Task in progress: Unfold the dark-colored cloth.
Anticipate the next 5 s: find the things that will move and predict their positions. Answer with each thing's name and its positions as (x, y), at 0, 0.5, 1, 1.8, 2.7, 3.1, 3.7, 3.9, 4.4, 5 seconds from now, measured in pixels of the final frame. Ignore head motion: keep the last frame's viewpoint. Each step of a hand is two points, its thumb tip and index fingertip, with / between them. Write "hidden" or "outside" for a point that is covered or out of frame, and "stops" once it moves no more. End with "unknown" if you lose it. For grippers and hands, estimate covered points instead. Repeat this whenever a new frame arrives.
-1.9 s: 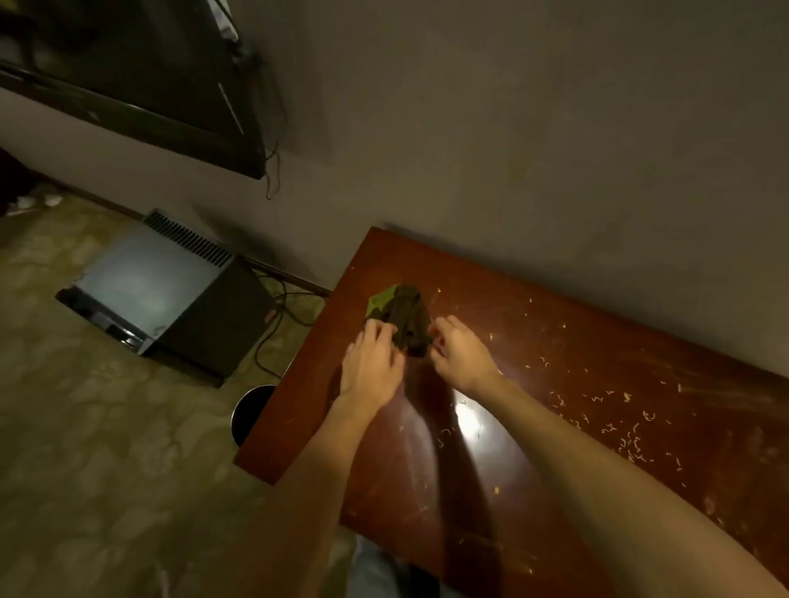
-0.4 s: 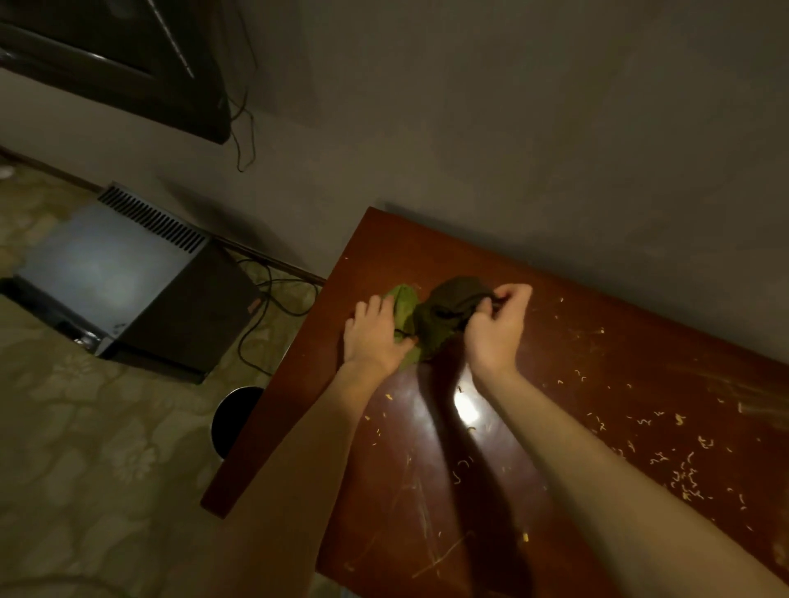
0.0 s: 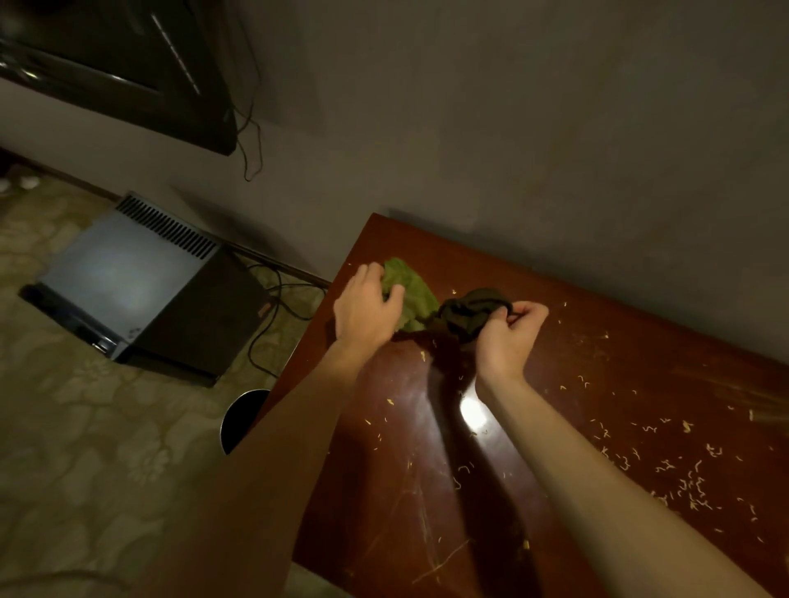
dark olive-brown cloth: (475, 313) (483, 304) (486, 297) (487, 308) (483, 312) (508, 324) (511, 341) (526, 329) (527, 319) (502, 305)
small light green cloth: (409, 293) (427, 281) (448, 286) stops
left hand: (396, 282)/(386, 282) (407, 296)/(398, 269) (479, 278)/(493, 283) (496, 280)/(495, 286) (476, 242)/(485, 258) (482, 249)/(490, 302) (514, 319)/(500, 346) (502, 312)/(514, 319) (520, 273)/(496, 283) (470, 262)/(457, 262)
right hand: (502, 315)/(509, 308) (505, 306)/(497, 280) (488, 286)/(519, 290) (508, 297)/(498, 299) (494, 338)/(490, 338) (507, 298)/(493, 303) (533, 306)/(515, 314) (538, 286)/(527, 306) (574, 310)/(567, 289) (557, 310)/(569, 290)

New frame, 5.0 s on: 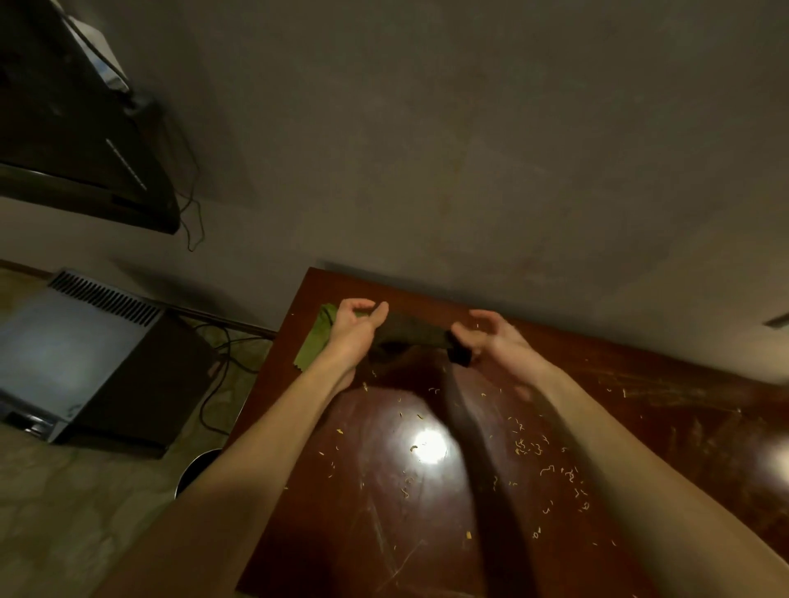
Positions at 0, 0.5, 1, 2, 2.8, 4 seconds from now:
dark olive-brown cloth: (414, 333) (430, 344) (439, 344) outside outside (374, 313)
small light green cloth: (317, 335) (354, 325) (367, 324) hidden outside hidden
left hand: (385, 303)/(377, 303) (342, 334)/(329, 310) (334, 338)/(334, 328) outside (768, 402)/(782, 427) (306, 348)/(289, 324)
right hand: (452, 331)/(462, 315) (430, 321)/(448, 329) (451, 317)/(468, 336) outside outside (373, 288)/(379, 287)

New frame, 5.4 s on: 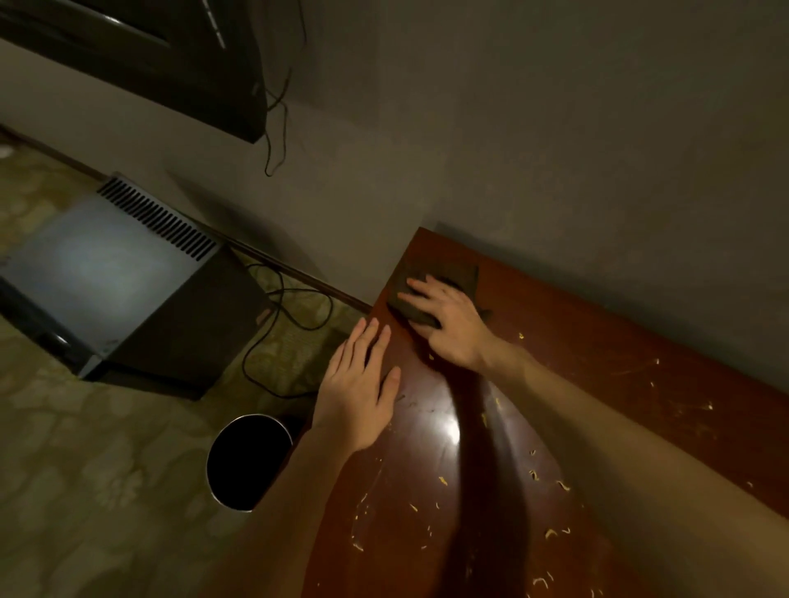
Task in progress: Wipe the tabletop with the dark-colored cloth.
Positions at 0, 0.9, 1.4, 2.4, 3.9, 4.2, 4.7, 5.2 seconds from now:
dark olive-brown cloth: (434, 289) (454, 257) (449, 267) (480, 339) (498, 311) (467, 334) (428, 375) (413, 361)
left hand: (394, 367)/(381, 327) (397, 367)/(383, 325) (398, 364)/(385, 319) (400, 368)/(383, 327) (400, 364)/(385, 320) (397, 363)/(379, 316) (355, 369)/(368, 314) (354, 346)/(362, 318)
right hand: (411, 321)/(400, 291) (416, 280)/(420, 251) (415, 284)/(411, 260) (435, 342)/(443, 310) (459, 324)/(458, 294) (434, 351)/(424, 321) (395, 408)/(384, 372) (373, 384)/(369, 346)

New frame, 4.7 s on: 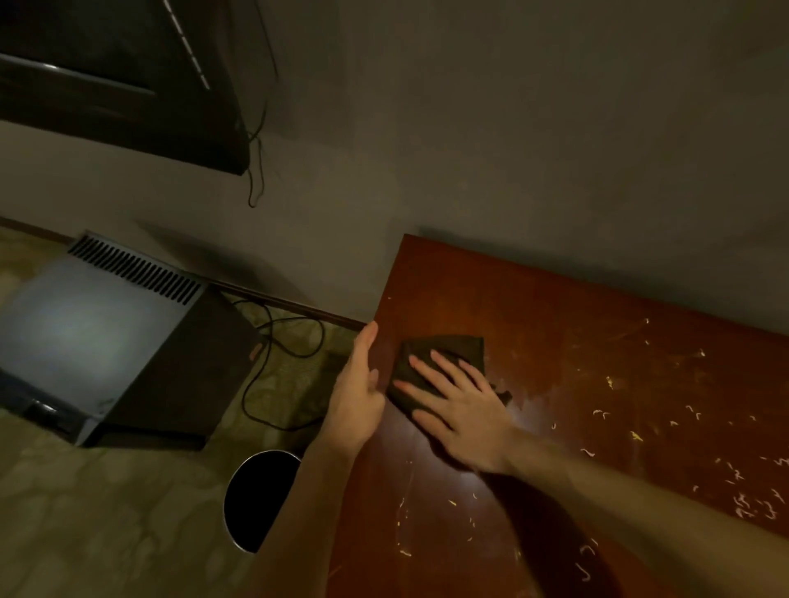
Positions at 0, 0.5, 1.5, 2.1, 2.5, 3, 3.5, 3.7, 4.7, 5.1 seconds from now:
dark olive-brown cloth: (441, 371) (424, 360) (413, 332) (415, 338) (420, 366) (386, 432) (380, 462) (441, 352) (405, 438) (405, 393)
left hand: (368, 379)/(372, 324) (364, 357)/(367, 329) (352, 372)/(353, 360) (361, 366)/(359, 361) (359, 367)/(360, 358) (359, 367)/(359, 359) (359, 368)/(357, 356) (361, 368)/(361, 359) stops
right hand: (416, 409)/(398, 377) (390, 390)/(379, 354) (384, 363)/(373, 332) (383, 362)/(380, 329) (389, 385)/(382, 353) (355, 468)/(347, 429) (350, 512)/(334, 469) (409, 373)/(402, 342) (373, 481)/(364, 434) (370, 422)/(365, 384)

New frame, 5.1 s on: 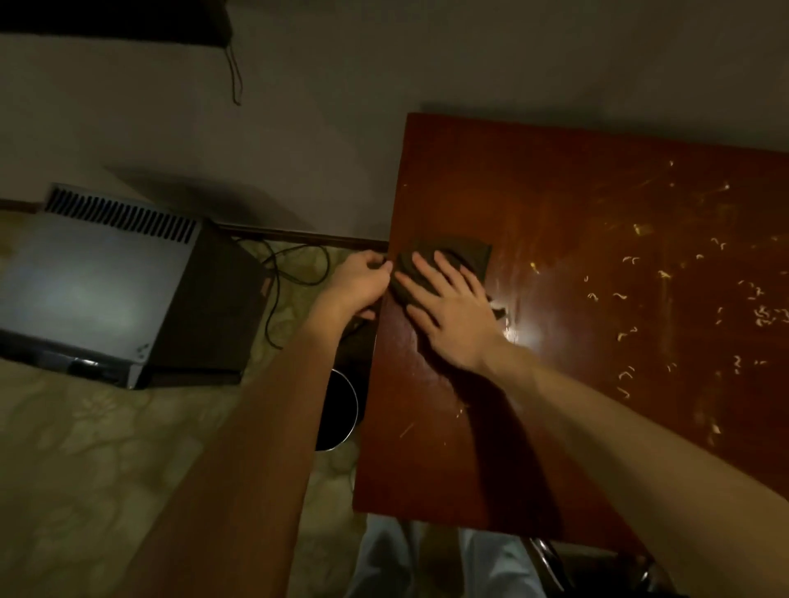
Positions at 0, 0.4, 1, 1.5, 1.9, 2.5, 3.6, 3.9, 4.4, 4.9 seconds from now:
dark olive-brown cloth: (441, 273) (421, 365) (405, 408) (460, 371) (458, 443) (494, 388) (519, 465) (563, 498) (598, 436) (616, 439)
left hand: (391, 258)/(391, 258) (394, 301)/(383, 280) (398, 323)/(374, 306) (397, 323)/(376, 306) (395, 325)/(375, 307) (394, 326)/(372, 308) (436, 383)/(431, 350) (439, 385)/(434, 353) (438, 386)/(440, 361) (437, 385)/(440, 364)
right hand: (413, 304)/(400, 272) (402, 409)/(381, 376) (393, 451)/(371, 414) (447, 413)/(425, 379) (452, 492)/(421, 458) (476, 426)/(456, 389) (529, 564)/(497, 506) (615, 595)/(587, 552) (619, 468)/(610, 450) (634, 472)/(640, 452)

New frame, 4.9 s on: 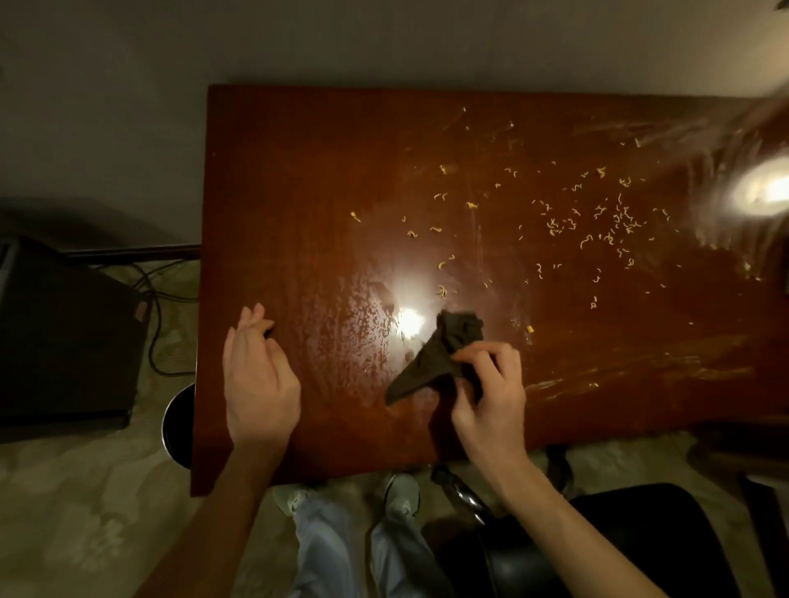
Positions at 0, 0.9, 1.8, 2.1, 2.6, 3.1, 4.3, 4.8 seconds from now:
dark olive-brown cloth: (441, 354) (402, 284) (343, 289) (350, 194) (345, 159) (274, 206) (405, 124) (401, 112)
left hand: (267, 344)/(271, 324) (303, 339)/(294, 302) (291, 311)/(272, 279) (296, 307)/(278, 269) (295, 309)/(284, 272) (294, 307)/(272, 277) (295, 307)/(269, 279) (295, 303)/(283, 266)
right hand: (462, 380)/(459, 358) (380, 315)/(391, 277) (321, 334)/(317, 291) (342, 219)/(357, 190) (329, 184)/(344, 157) (256, 241)/(254, 204) (380, 144)/(397, 120) (385, 133)/(393, 105)

